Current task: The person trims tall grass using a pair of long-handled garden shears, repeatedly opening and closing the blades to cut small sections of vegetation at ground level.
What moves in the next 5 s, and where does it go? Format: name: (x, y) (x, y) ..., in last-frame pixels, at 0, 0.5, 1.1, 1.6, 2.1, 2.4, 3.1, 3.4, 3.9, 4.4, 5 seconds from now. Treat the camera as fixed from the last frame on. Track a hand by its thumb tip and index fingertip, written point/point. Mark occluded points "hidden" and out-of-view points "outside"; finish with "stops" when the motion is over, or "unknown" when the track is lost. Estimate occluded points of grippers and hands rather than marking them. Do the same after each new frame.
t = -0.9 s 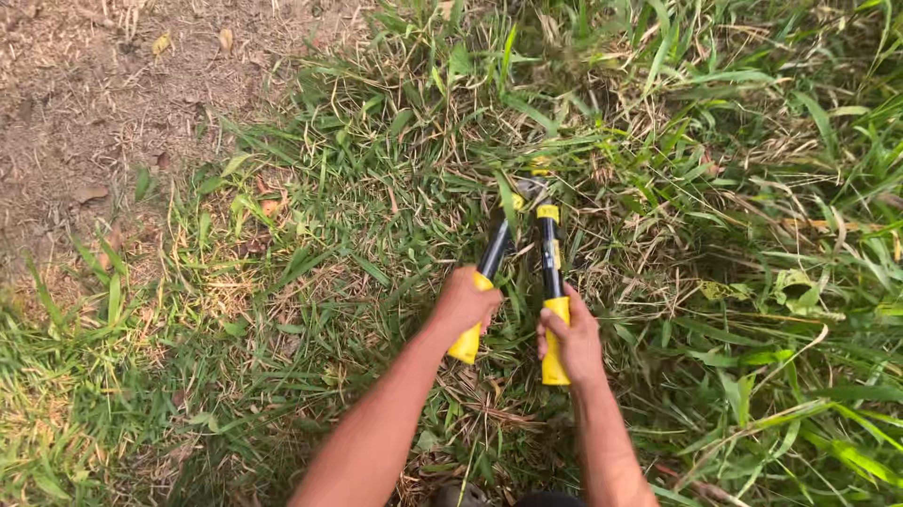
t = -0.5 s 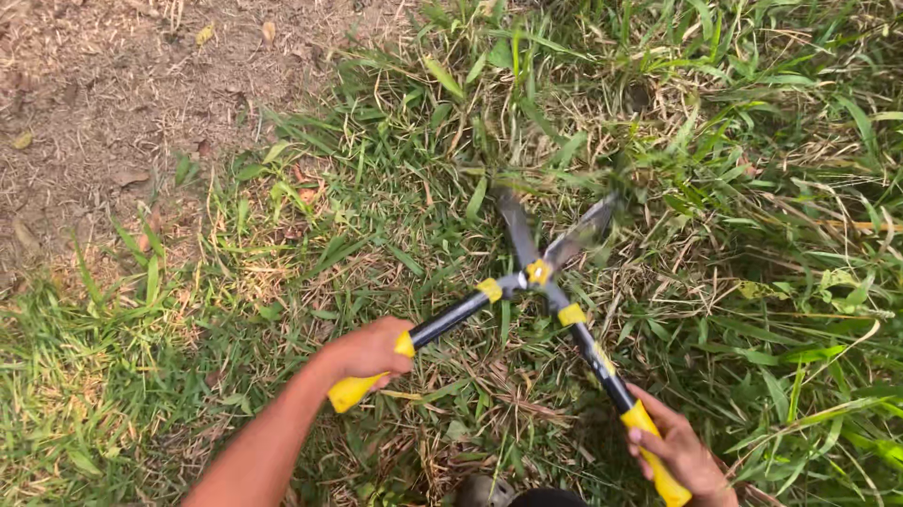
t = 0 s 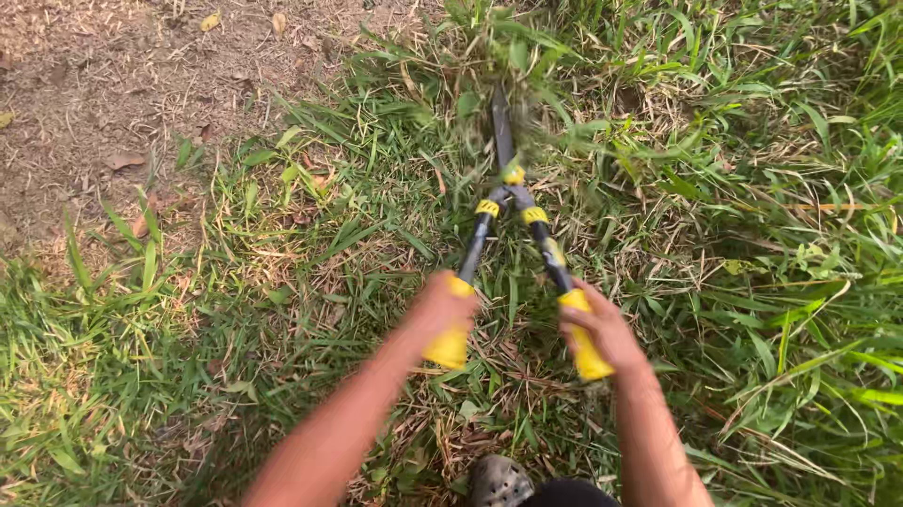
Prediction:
yellow and black garden shears: (511, 189) (508, 229) (502, 173) (477, 143) (445, 135) (491, 165) (571, 118) (576, 111) (604, 100) (559, 124) (580, 118)
left hand: (474, 304)/(462, 292) (408, 327)/(408, 315) (415, 279)/(415, 269) (420, 267)/(412, 238) (468, 255)/(457, 258) (426, 276)/(417, 279) (458, 134)/(440, 135) (466, 116)/(451, 114) (505, 157)/(492, 152) (453, 139)/(445, 139) (489, 174)/(484, 167)
right hand: (566, 312)/(566, 278) (616, 355)/(607, 310) (615, 278)/(597, 244) (571, 252)/(561, 216) (524, 239)/(517, 201) (615, 257)/(597, 211) (621, 266)/(617, 245) (547, 246)/(550, 245) (519, 192)/(531, 193) (528, 244)/(529, 242) (532, 226)/(529, 235)

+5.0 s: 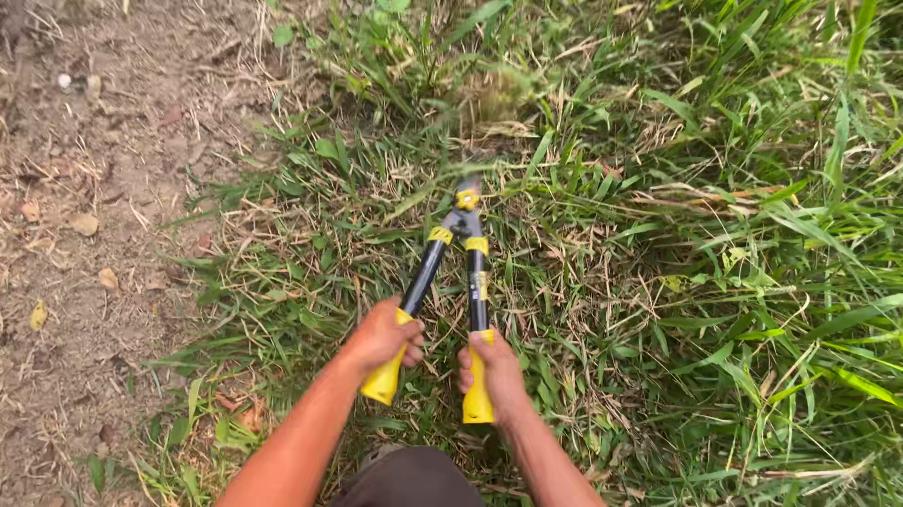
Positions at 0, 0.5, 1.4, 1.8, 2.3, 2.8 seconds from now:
yellow and black garden shears: (464, 215) (426, 265) (419, 235) (407, 178) (355, 160) (369, 178)
left hand: (413, 324)/(405, 310) (331, 366)/(334, 359) (341, 339)/(340, 333) (388, 305)/(385, 288) (366, 270)/(361, 266) (380, 299)/(355, 274)
right hand: (481, 342)/(483, 347) (547, 357)/(539, 350) (542, 321)/(535, 310) (469, 303)/(473, 300) (408, 258)/(414, 258) (419, 280)/(427, 276)

